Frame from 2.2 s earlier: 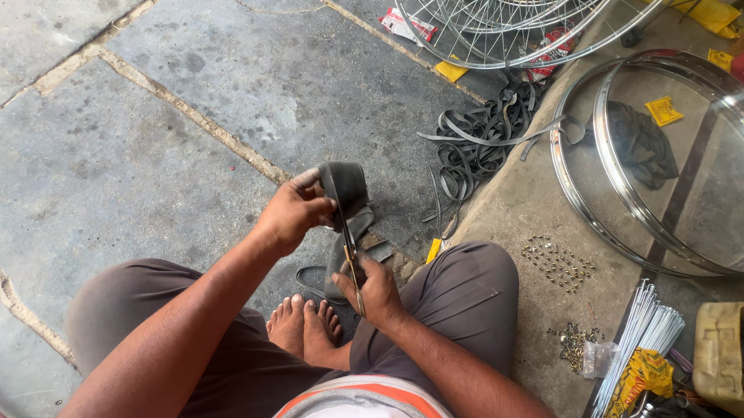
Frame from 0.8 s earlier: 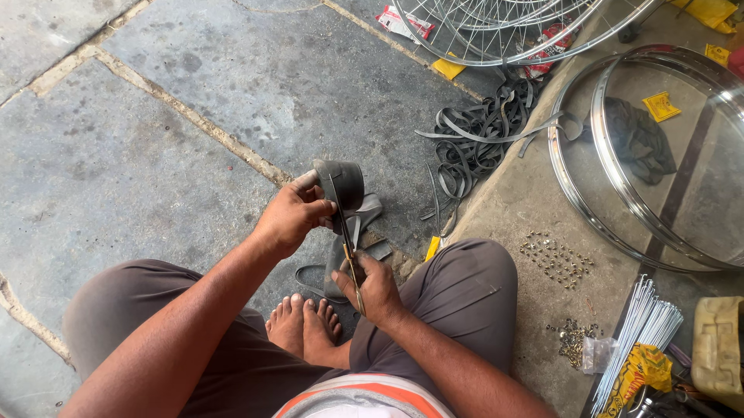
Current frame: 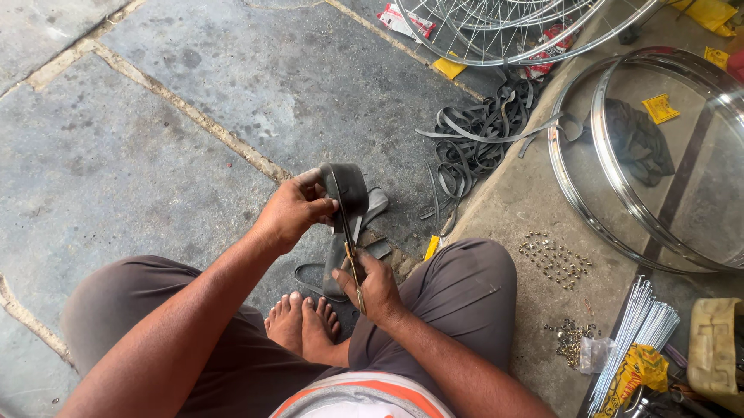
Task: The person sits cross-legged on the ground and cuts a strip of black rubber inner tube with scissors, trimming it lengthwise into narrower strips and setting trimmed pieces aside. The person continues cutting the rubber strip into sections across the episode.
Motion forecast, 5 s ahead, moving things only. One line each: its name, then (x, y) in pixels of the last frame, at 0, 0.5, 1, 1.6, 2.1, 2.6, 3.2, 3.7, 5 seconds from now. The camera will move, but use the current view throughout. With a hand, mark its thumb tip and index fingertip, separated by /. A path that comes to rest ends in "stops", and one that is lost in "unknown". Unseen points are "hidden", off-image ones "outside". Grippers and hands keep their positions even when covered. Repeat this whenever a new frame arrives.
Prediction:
left hand: (335, 204)/(339, 174) (325, 190)/(333, 173) (333, 203)/(336, 173) (335, 205)/(335, 170) (328, 195)/(332, 172) (332, 203)/(335, 169) (332, 203)/(337, 176) (323, 190)/(329, 170) (325, 194)/(332, 176)

